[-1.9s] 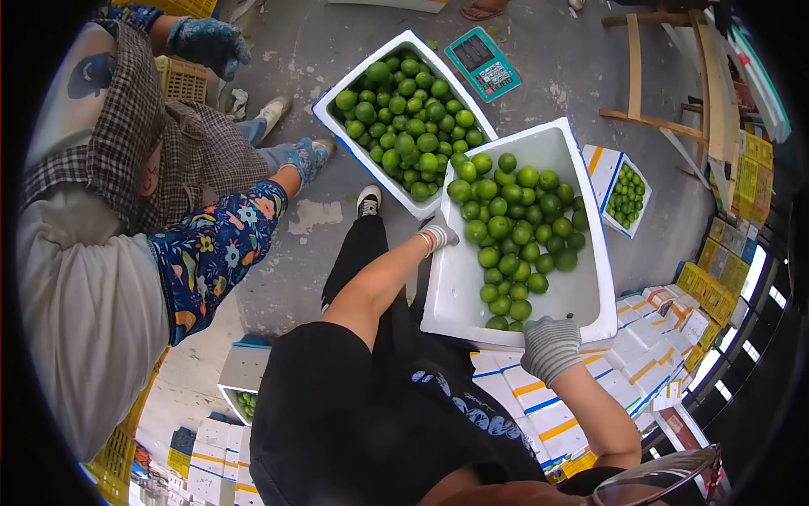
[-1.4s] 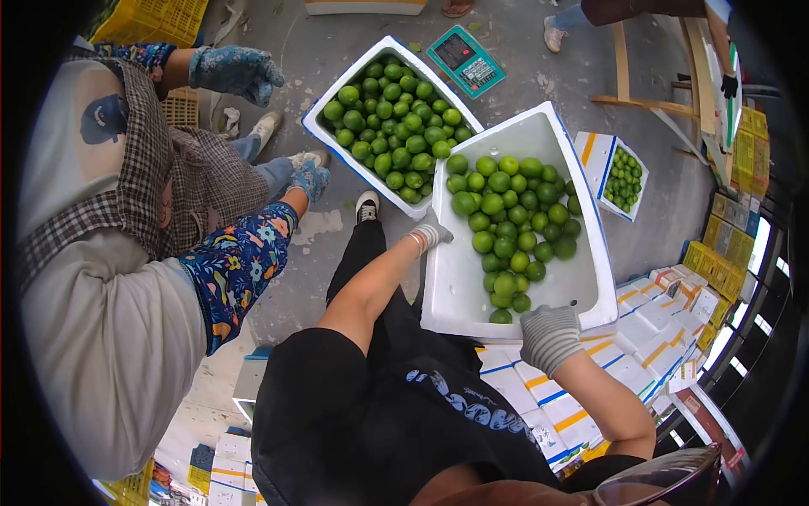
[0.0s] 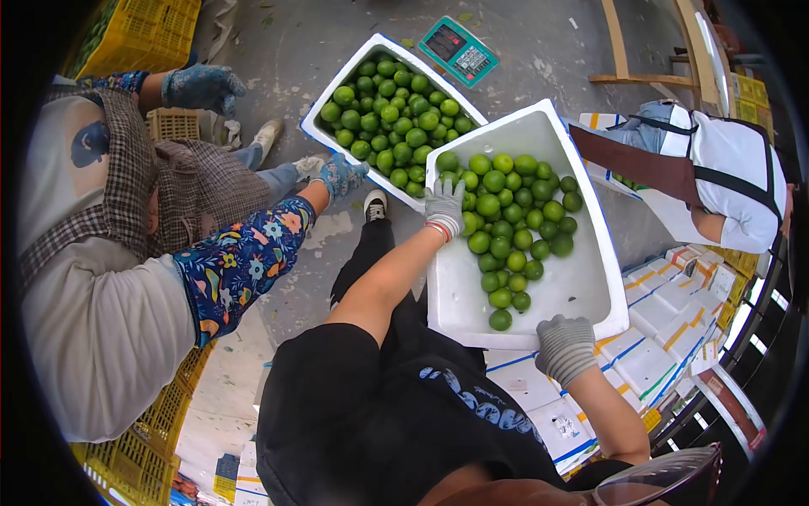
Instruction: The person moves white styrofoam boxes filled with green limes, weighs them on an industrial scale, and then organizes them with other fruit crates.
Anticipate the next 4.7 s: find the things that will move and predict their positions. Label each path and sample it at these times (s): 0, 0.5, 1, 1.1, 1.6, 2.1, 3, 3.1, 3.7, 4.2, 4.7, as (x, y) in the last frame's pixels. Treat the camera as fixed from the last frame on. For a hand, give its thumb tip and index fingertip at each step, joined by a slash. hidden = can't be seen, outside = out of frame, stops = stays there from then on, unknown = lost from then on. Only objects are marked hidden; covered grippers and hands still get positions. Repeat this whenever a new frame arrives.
partly filled white foam box of limes: (523, 228) (521, 236) (525, 241) (526, 240) (522, 258) (520, 269) (397, 282) (395, 286) (405, 294) (423, 296) (442, 289)
green lime: (468, 224) (421, 142) (410, 134) (410, 134) (410, 134) (410, 134) hidden hidden hidden hidden hidden
left hand: (459, 216)/(457, 181) (438, 144)/(416, 132) (473, 182)/(449, 164) (480, 184)/(457, 164) (476, 210)/(465, 198) (487, 292)/(467, 282) (388, 368)/(388, 371) (388, 372)/(388, 375) (448, 347)/(441, 340) (475, 327)/(474, 324) (515, 323)/(500, 321)
right hand: (548, 349)/(548, 339) (551, 350)/(552, 339) (551, 351)/(552, 342) (551, 352)/(553, 342) (544, 363)/(545, 352) (571, 345)/(568, 340) (427, 313)/(427, 309) (423, 319)/(424, 314) (448, 331)/(445, 329) (476, 323)/(468, 319) (562, 269)/(558, 263)

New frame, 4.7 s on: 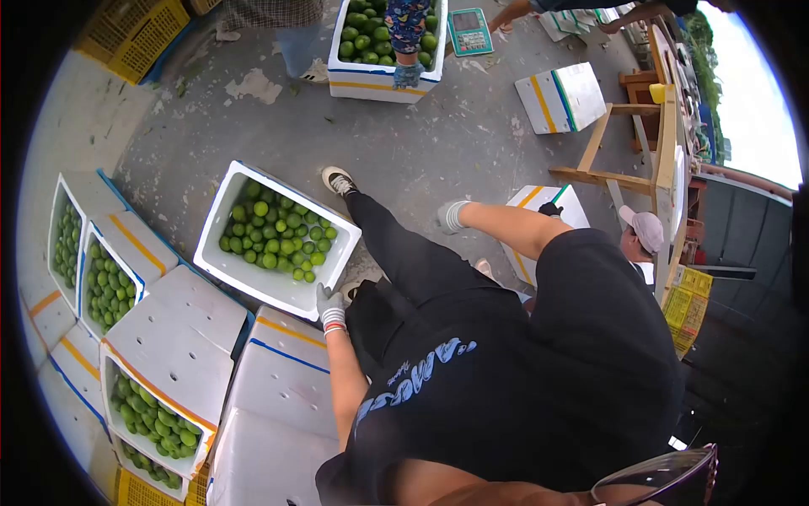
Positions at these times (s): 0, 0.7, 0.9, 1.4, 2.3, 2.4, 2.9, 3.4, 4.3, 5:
full white foam box of limes: (386, 44) (386, 44) (386, 44) (386, 44) (396, 24) (398, 21) (397, 17) (404, 13) outside outside
left hand: (338, 294)/(321, 283) (339, 336)/(330, 325) (344, 327)/(333, 312) (354, 249)/(335, 243) (356, 62)/(353, 62) (356, 55)/(353, 54) (356, 41)/(352, 42) (353, 42)/(348, 36) outside (381, 46)/(375, 45)
right hand: (446, 229)/(443, 225) (363, 306)/(337, 290) (461, 268)/(449, 257) (445, 107)/(437, 111) (418, 68)/(414, 72) (417, 65)/(412, 71) (412, 66)/(409, 73) (412, 56)/(407, 63) outside (400, 100)/(395, 103)

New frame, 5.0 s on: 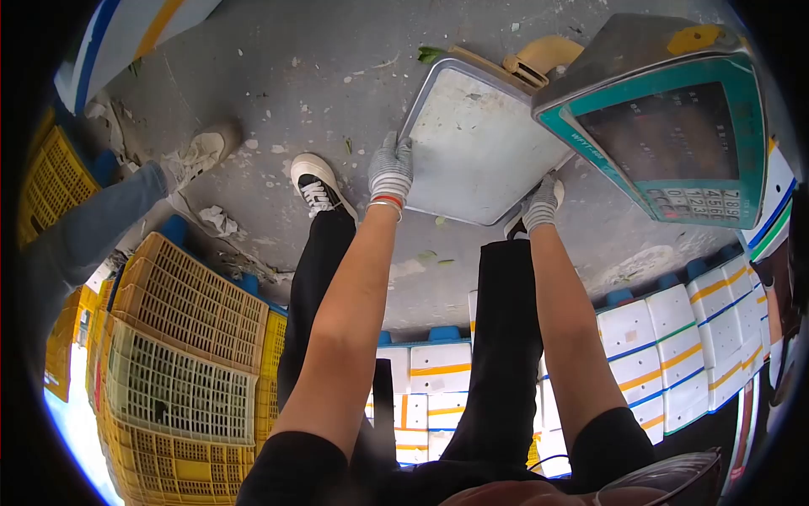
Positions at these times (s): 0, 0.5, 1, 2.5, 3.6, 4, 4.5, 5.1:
steel scale platter: (478, 142) (487, 133) (488, 142) (480, 140) (455, 147) stops
left hand: (406, 142)/(393, 136) (411, 125)/(397, 123) (406, 157)/(388, 141) (398, 105)/(376, 122) (679, 368)/(682, 347) (736, 311)/(738, 292) (704, 343)/(709, 328) (538, 451)/(535, 455)
right hand: (549, 172)/(542, 169) (559, 160)/(545, 158) (542, 169)/(539, 173) (541, 192)/(541, 192) (491, 372)/(487, 366) (516, 362)/(510, 351) (635, 311)/(634, 287) (507, 430)/(505, 423)

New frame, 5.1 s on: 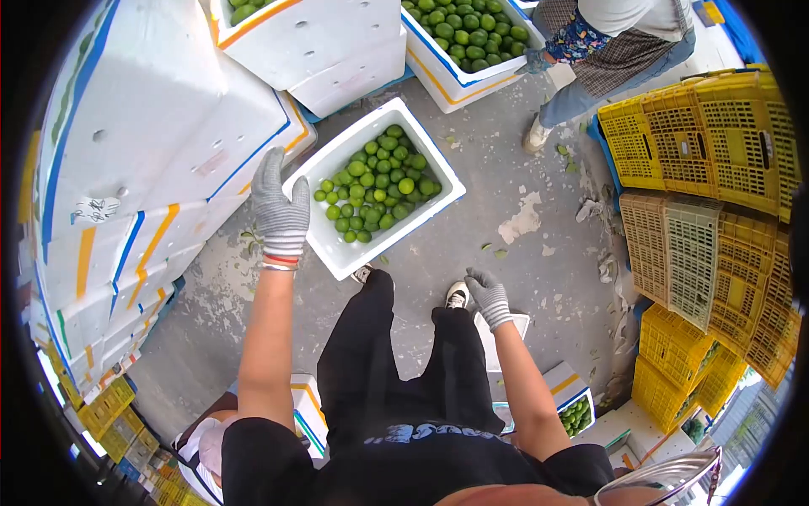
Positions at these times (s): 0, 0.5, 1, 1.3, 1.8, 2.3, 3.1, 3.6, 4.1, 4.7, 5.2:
full white foam box of limes with blue and orange tape: (468, 44) (446, 8) (472, 45) (503, 75) (600, 206) (603, 310) (574, 287) (574, 280) (562, 269) stops
steel scale platter: (501, 339) (501, 339) (501, 339) (501, 339) (501, 339) (501, 339) (501, 339) (501, 339) (501, 339) (505, 315) (525, 330)
left hand: (300, 181)/(282, 149) (321, 1)/outside (323, 2)/outside (318, 0)/outside (515, 173)/(521, 163) (555, 342)/(561, 328) (523, 343)/(529, 329) (518, 350)/(523, 338) (493, 369)/(511, 358) (515, 307)/(515, 294) (539, 344)/(544, 335)
right hand: (467, 278)/(466, 272) (444, 75)/(457, 61) (481, 112)/(485, 111) (519, 141)/(521, 141) (592, 272)/(592, 268) (474, 403)/(484, 397) (433, 445)/(436, 439) (443, 446)/(447, 439) (459, 406)/(459, 401) (487, 371)/(481, 367) (503, 391)/(499, 386)

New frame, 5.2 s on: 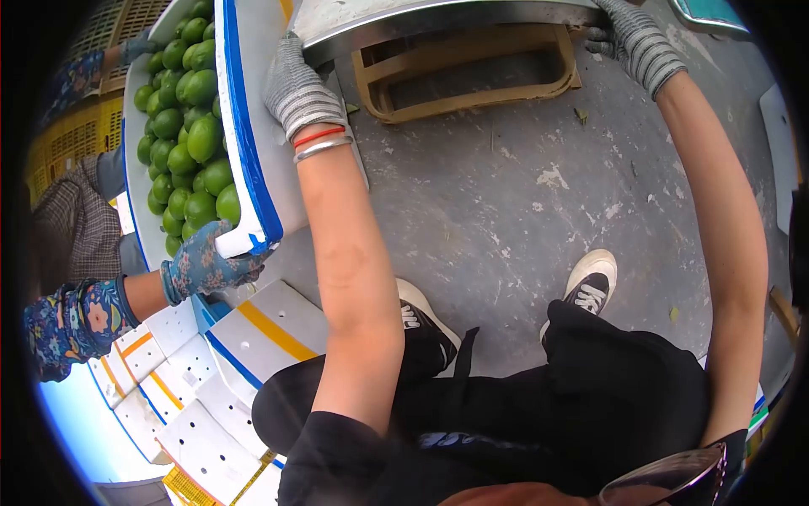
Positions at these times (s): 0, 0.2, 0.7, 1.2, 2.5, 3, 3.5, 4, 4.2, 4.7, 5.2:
steel scale platter: (436, 10) outside (449, 13) outside outside outside outside outside outside outside (529, 3)
left hand: (288, 35)/(286, 39) (260, 17)/(261, 22) (286, 48)/(295, 44) (258, 38)/(265, 36) (368, 103)/(379, 95) (387, 114)/(396, 105) (384, 120)/(394, 109) (377, 121)/(388, 110) (378, 119)/(388, 108) (373, 110)/(379, 103) (410, 50)/(402, 57)
right hand: outside/(584, 3) outside/(596, 0) outside/(596, 12) outside (530, 73)/(586, 13) (481, 137)/(517, 52) (461, 153)/(521, 32) (435, 189)/(510, 22) (465, 162)/(528, 22) (569, 52)/outside (674, 42)/(664, 44)

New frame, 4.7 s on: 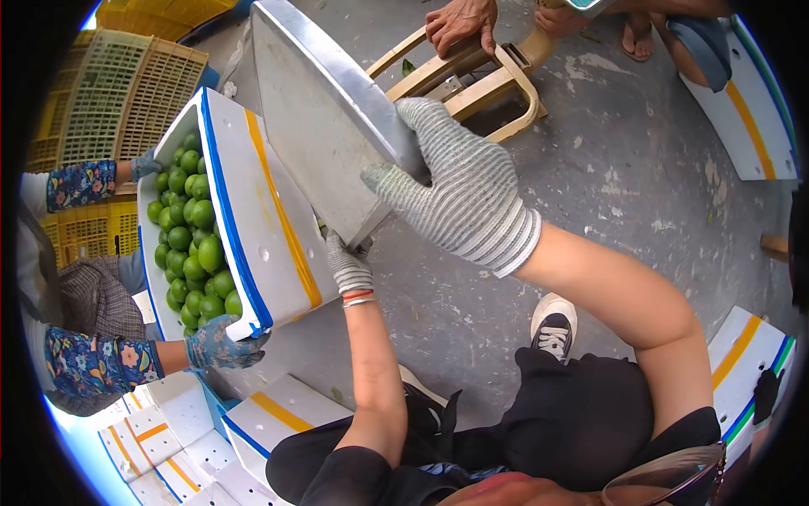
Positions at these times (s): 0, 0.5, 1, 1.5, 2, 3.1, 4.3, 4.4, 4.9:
steel scale platter: (331, 120) (422, 109) (406, 118) (355, 144) (276, 160) (254, 184) (281, 166) (281, 166) (333, 143)
left hand: (331, 225)/(337, 218) (345, 176)/(343, 181) (354, 188)/(346, 190) (317, 223)/(322, 218) (331, 233)/(337, 223) (347, 239)/(353, 228) (353, 242)/(359, 231) stops
right hand: (376, 176)/(405, 116) (530, 85)/(532, 90) (527, 74)/(529, 71) (413, 75)/(434, 57) (305, 248)/(326, 165) (310, 293)/(314, 222) (314, 283)/(331, 200) (314, 283)/(327, 200) (361, 213)/(381, 148)

